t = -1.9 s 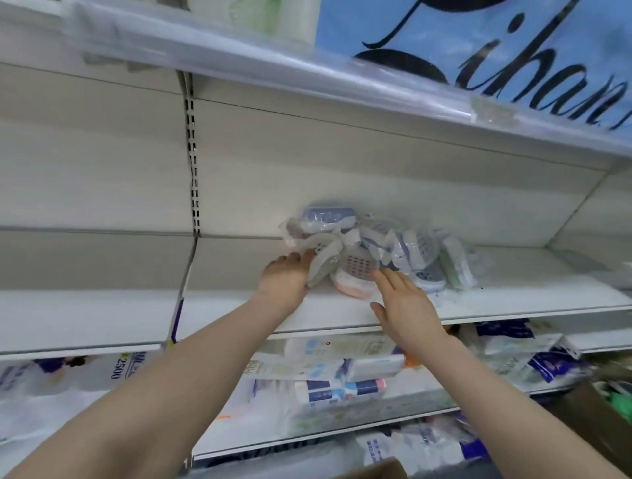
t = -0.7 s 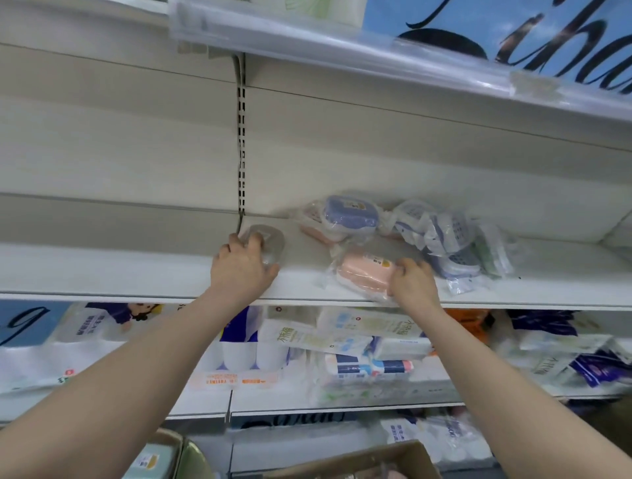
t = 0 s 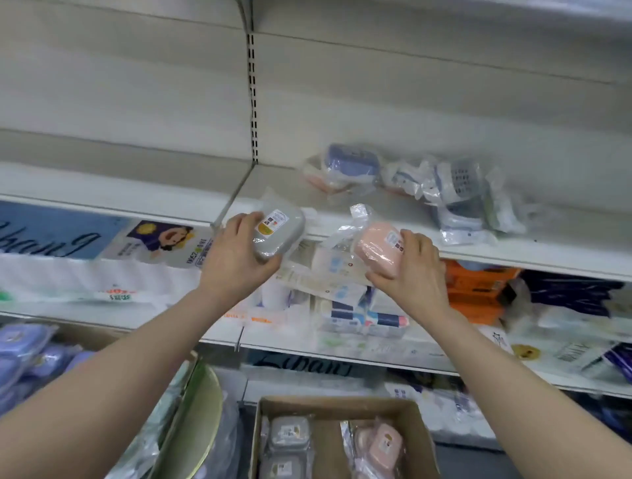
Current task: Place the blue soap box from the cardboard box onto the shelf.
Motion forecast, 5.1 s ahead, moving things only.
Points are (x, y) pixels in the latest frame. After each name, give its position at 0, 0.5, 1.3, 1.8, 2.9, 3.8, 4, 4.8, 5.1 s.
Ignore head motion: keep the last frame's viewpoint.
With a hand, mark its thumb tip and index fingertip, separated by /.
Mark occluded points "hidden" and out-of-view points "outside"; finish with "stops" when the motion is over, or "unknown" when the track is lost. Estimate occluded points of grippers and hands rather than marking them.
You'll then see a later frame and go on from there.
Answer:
grey wrapped soap box: (278, 230) (312, 405) outside outside (286, 448) stops
pink wrapped soap box: (380, 247) (424, 429) outside outside stops
blue wrapped soap box: (353, 163) (353, 163) (353, 163) (353, 163) (353, 163) (353, 163) (353, 163) (358, 167) (308, 166)
left hand: (277, 257)/(261, 219) (324, 452)/(300, 395) outside/(303, 460) outside/(305, 463) outside/(262, 461) (352, 324)/(359, 301) (362, 264)/(371, 239) (353, 180)/(356, 150) (302, 186)/(297, 149)
right hand: (369, 275)/(402, 236) (416, 464)/(437, 414) outside (337, 468)/(342, 462) (309, 439)/(315, 421) (420, 335)/(413, 297) (442, 280)/(441, 243) (418, 223)/(421, 190) (381, 208)/(383, 178)

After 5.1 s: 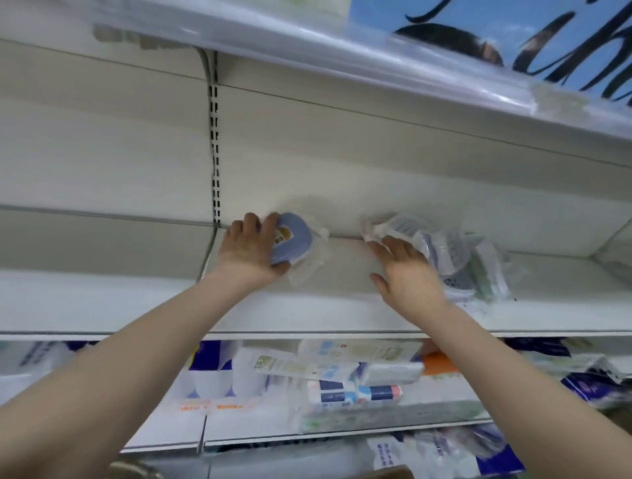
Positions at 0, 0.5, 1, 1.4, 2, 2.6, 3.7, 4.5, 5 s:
blue wrapped soap box: (288, 238) (203, 244) (220, 260) (234, 265) (246, 309) outside outside outside outside
pink wrapped soap box: hidden (265, 241) (296, 250) (306, 260) (329, 289) outside outside stops
left hand: (285, 263)/(276, 219) (207, 271)/(183, 233) (223, 279)/(206, 248) (236, 283)/(222, 250) (247, 326)/(226, 276) outside outside outside outside
right hand: (378, 286)/(376, 251) (258, 273)/(275, 242) (334, 252)/(318, 254) (318, 265)/(335, 245) (321, 311)/(350, 269) outside/(439, 473) outside outside outside

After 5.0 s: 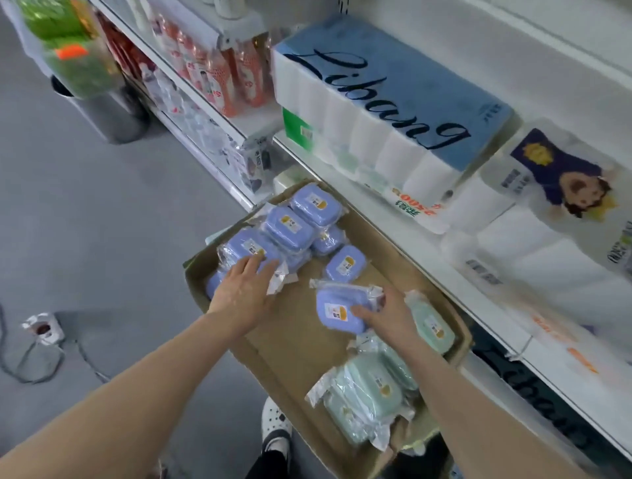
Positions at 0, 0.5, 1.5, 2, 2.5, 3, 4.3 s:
blue wrapped soap box: (344, 307) (300, 302) stops
left hand: (270, 297)/(274, 261) (254, 282)/(254, 257) (367, 280)/(369, 250) outside unknown
right hand: (354, 313)/(367, 300) (309, 285)/(321, 272) (446, 314)/(451, 277) outside unknown

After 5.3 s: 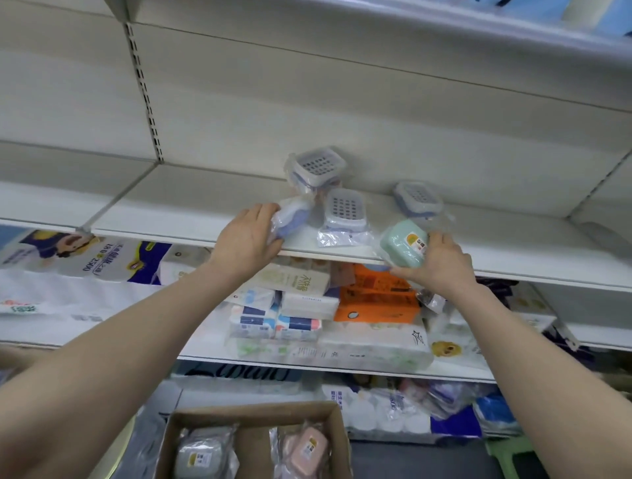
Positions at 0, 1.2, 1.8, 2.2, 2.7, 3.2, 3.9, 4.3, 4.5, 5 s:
blue wrapped soap box: (289, 217) (30, 478) outside outside outside outside hidden hidden hidden hidden
green wrapped soap box: (406, 243) (131, 430) (10, 409) (15, 419) stops
left hand: (276, 241)/(272, 216) outside outside outside outside outside outside outside outside/(10, 245) (230, 240)/(236, 215)
right hand: (387, 271)/(430, 243) (98, 457)/(156, 412) outside/(29, 390) outside outside outside outside (10, 305)/(12, 264) (86, 285)/(90, 244) (304, 264)/(308, 230)

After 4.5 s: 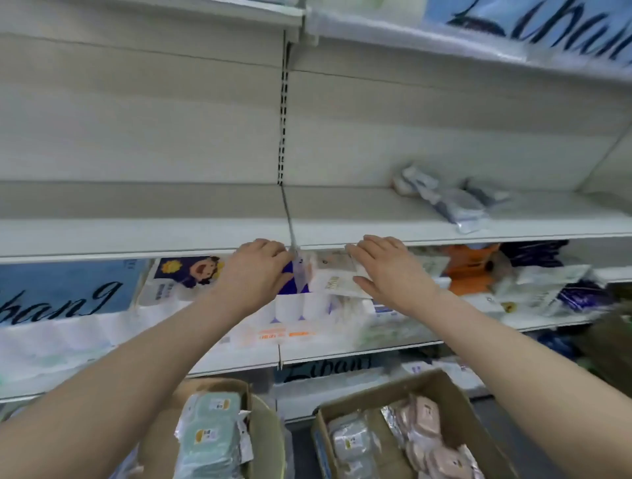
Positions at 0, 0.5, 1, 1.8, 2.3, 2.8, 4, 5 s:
blue wrapped soap box: (420, 182) (420, 182) (423, 173) (392, 192) (378, 213) (384, 221) (69, 441) outside
blue wrapped soap box: (460, 206) (460, 206) (460, 206) (451, 203) (438, 201) (428, 206) (211, 344) (144, 423)
left hand: (281, 280)/(283, 264) (423, 236)/(422, 216) (441, 197)/(445, 169) (410, 192)/(398, 190) (402, 223)/(380, 197) (397, 241)/(382, 210) (50, 449)/(17, 429) outside
right hand: (360, 284)/(355, 252) (481, 245)/(478, 219) (490, 221)/(490, 203) (457, 222)/(464, 191) (460, 217)/(435, 208) (437, 217)/(449, 197) (212, 398)/(210, 344) (107, 440)/(137, 412)

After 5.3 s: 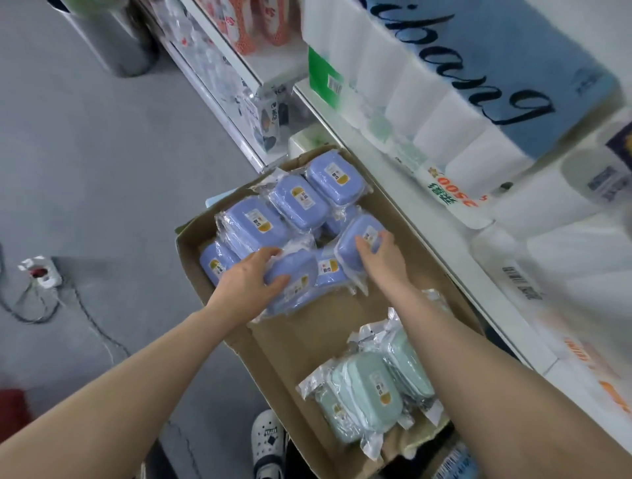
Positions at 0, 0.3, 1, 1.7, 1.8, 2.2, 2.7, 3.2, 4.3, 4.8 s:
blue wrapped soap box: (291, 277) (306, 272) (343, 217) (356, 266) (356, 266) hidden hidden hidden hidden hidden
left hand: (288, 273)/(279, 250) (304, 263)/(297, 242) (273, 254)/(266, 224) (314, 280)/(315, 249) (339, 310)/(348, 270) unknown
right hand: (359, 240)/(378, 234) (332, 308)/(315, 245) (341, 240)/(364, 205) (435, 306)/(456, 255) (480, 365)/(514, 302) unknown

